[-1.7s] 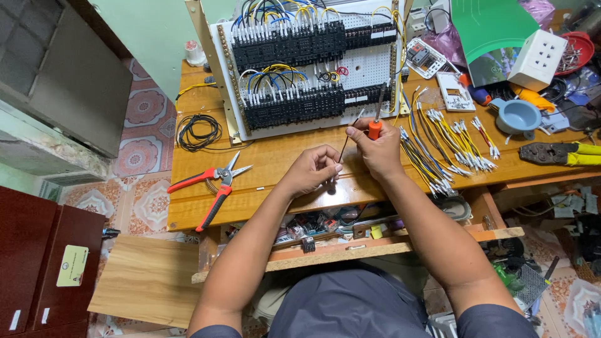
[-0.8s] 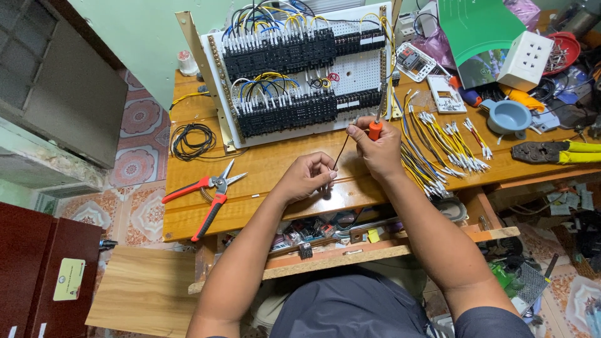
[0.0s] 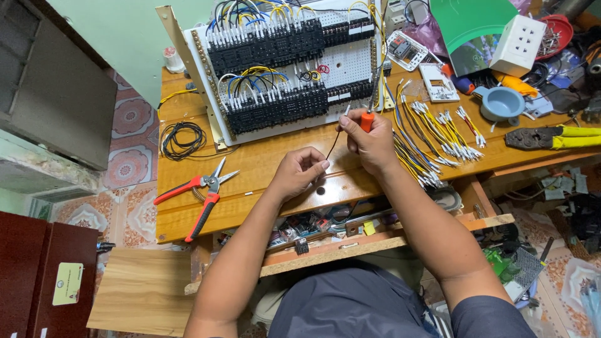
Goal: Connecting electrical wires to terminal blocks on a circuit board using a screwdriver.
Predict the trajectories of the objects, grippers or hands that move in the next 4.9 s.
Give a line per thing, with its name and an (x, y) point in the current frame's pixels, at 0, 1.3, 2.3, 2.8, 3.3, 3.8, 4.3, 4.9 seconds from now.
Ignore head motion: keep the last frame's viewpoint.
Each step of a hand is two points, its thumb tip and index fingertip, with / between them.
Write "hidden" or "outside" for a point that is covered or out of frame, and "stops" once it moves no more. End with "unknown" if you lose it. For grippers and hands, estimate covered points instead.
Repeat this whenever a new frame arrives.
orange and blue screwdriver: (367, 120) (424, 140) (357, 105) (297, 114) (289, 114) hidden hidden (279, 113)
black wire with white ends: (335, 141) (412, 163) hidden hidden hidden hidden hidden hidden
left hand: (330, 165)/(328, 164) (330, 161)/(329, 159) (329, 166)/(326, 162) (330, 171)/(326, 164) (302, 141)/(297, 137) (266, 86)/(259, 81) (261, 77)/(255, 87) (230, 88)/(231, 90)
right hand: (340, 117)/(344, 120) (412, 158)/(417, 144) (363, 110)/(367, 105) (301, 119)/(300, 118) (296, 119)/(295, 120) (270, 134)/(257, 133) (278, 137)/(273, 133) (282, 130)/(271, 111)

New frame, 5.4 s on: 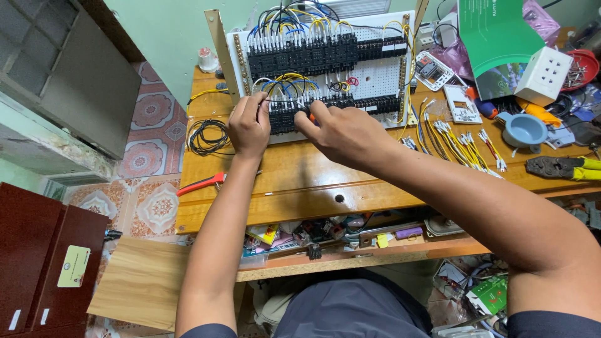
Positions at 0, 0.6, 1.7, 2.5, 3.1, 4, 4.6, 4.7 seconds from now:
orange and blue screwdriver: (312, 117) (313, 113) (281, 123) (273, 128) hidden hidden hidden hidden
short black wire with white ends: (277, 84) (275, 83) (275, 86) (275, 86) (272, 89) (230, 126) (234, 135) (234, 133)
left hand: (265, 99)/(267, 95) (262, 97)/(262, 96) (263, 97)/(263, 98) (264, 98)/(262, 97) (264, 94)/(261, 97) (244, 129)/(249, 129) (250, 136)/(256, 143) (251, 135)/(256, 141)
right hand: (319, 128)/(304, 117) (310, 127)/(306, 114) (288, 132)/(287, 127) (274, 141)/(271, 134) (259, 153)/(258, 145) (266, 138)/(259, 129) (262, 138)/(253, 126) (263, 137)/(255, 125)

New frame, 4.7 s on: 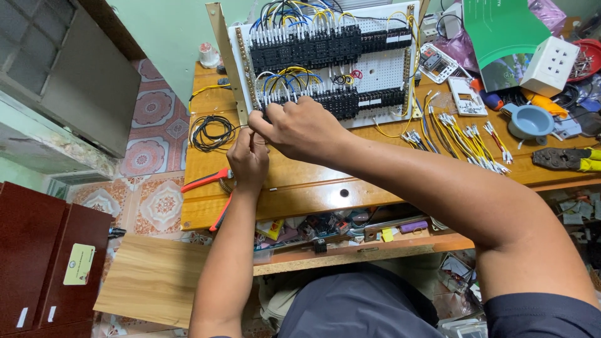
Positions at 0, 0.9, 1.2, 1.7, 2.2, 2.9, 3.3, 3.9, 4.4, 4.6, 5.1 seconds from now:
orange and blue screwdriver: hidden hidden (279, 95) (374, 141) (377, 140) (394, 131) (402, 128) (406, 122) (511, 114) (495, 120) (487, 121)
short black wire with white ends: (239, 127) (243, 127) (243, 124) (341, 144) (356, 130) (360, 144) (364, 142) (377, 142) hidden hidden hidden
left hand: (257, 128)/(262, 135) (258, 129)/(264, 136) (255, 125)/(265, 132) (337, 150)/(340, 152) (346, 153)/(349, 158) (357, 165)/(360, 170) (357, 161)/(360, 161) (357, 162)/(353, 151) (361, 170)/(357, 157) stops
right hand: (270, 130)/(262, 118) (277, 129)/(273, 126) (284, 115)/(291, 105) (344, 145)/(342, 140) (350, 138)/(351, 135) (365, 125)/(368, 125) (369, 124)/(370, 123) (378, 131)/(379, 128) (485, 126)/(492, 130) (472, 136)/(480, 133) (469, 135)/(478, 131)

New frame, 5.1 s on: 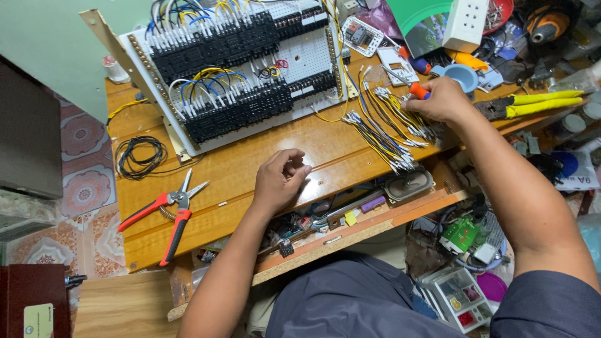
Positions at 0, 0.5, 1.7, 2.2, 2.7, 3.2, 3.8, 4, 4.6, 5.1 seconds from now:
orange and blue screwdriver: (418, 90) (442, 83) (424, 272) (414, 266) (369, 144) (358, 128) (285, 117) (266, 119) (238, 121) (232, 122)
left hand: (309, 168)/(302, 155) (308, 169)/(304, 160) (310, 172)/(303, 162) (310, 171)/(305, 164) (309, 171)/(303, 162) (308, 172)/(303, 161) (207, 89)/(204, 70) (215, 83)/(206, 75) (220, 85)/(212, 88) (214, 84)/(210, 85)
right hand: (405, 106)/(412, 101) (416, 87)/(424, 100) (395, 285)/(382, 308) (444, 299)/(428, 328) (364, 132)/(356, 166) (347, 122)/(328, 134) (293, 125)/(294, 114) (273, 127)/(273, 118) (249, 136)/(252, 137) (219, 151)/(208, 147)

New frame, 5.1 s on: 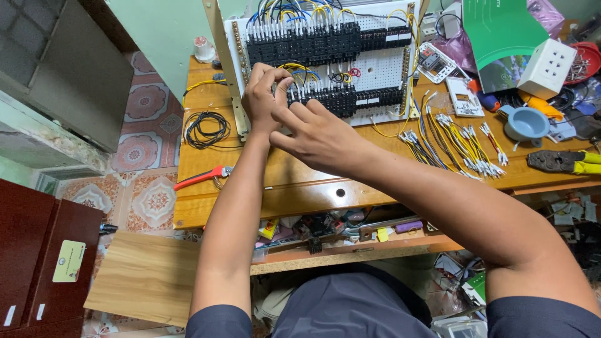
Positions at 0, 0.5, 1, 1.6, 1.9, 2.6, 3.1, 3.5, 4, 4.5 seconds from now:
orange and blue screwdriver: (305, 110) (300, 109) (303, 107) (309, 103) (305, 103) (300, 109) (277, 116) (275, 112) hidden hidden
short black wire with white ends: hidden (282, 76) (275, 86) (276, 86) (272, 84) (277, 86) (276, 84) (274, 84) (278, 87) (279, 89)
left hand: (292, 75)/(289, 75) (273, 63)/(269, 65) (267, 84)/(269, 82) (264, 86)/(265, 83) (263, 86)/(263, 84) (265, 87)/(264, 85) stops
right hand: (288, 134)/(280, 128) (295, 120)/(297, 113) (309, 118)/(303, 106) (303, 117)/(306, 105) (304, 119)/(303, 105) (299, 120)/(307, 121) (279, 120)/(288, 115) (276, 116)/(285, 109) (254, 132)/(253, 125) (248, 138)/(246, 135)

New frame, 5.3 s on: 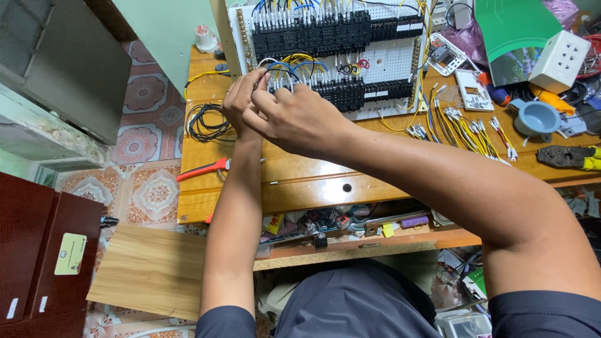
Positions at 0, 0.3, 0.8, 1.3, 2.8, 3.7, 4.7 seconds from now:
orange and blue screwdriver: hidden hidden hidden hidden (413, 131) (391, 137) (402, 129)
short black wire with white ends: (279, 71) (278, 71) (277, 71) (277, 71) (386, 125) (370, 125) (372, 128)
left hand: (269, 75)/(266, 71) (269, 75)/(265, 71) (267, 74)/(265, 71) (267, 74)/(264, 71) (371, 135)/(373, 132) (361, 145)/(358, 147) (362, 151)/(361, 154)
right hand: (271, 116)/(262, 108) (268, 118)/(261, 109) (272, 123)/(262, 108) (268, 120)/(263, 111) (383, 132)/(375, 122) (360, 133)/(364, 131) (369, 127)/(371, 125)

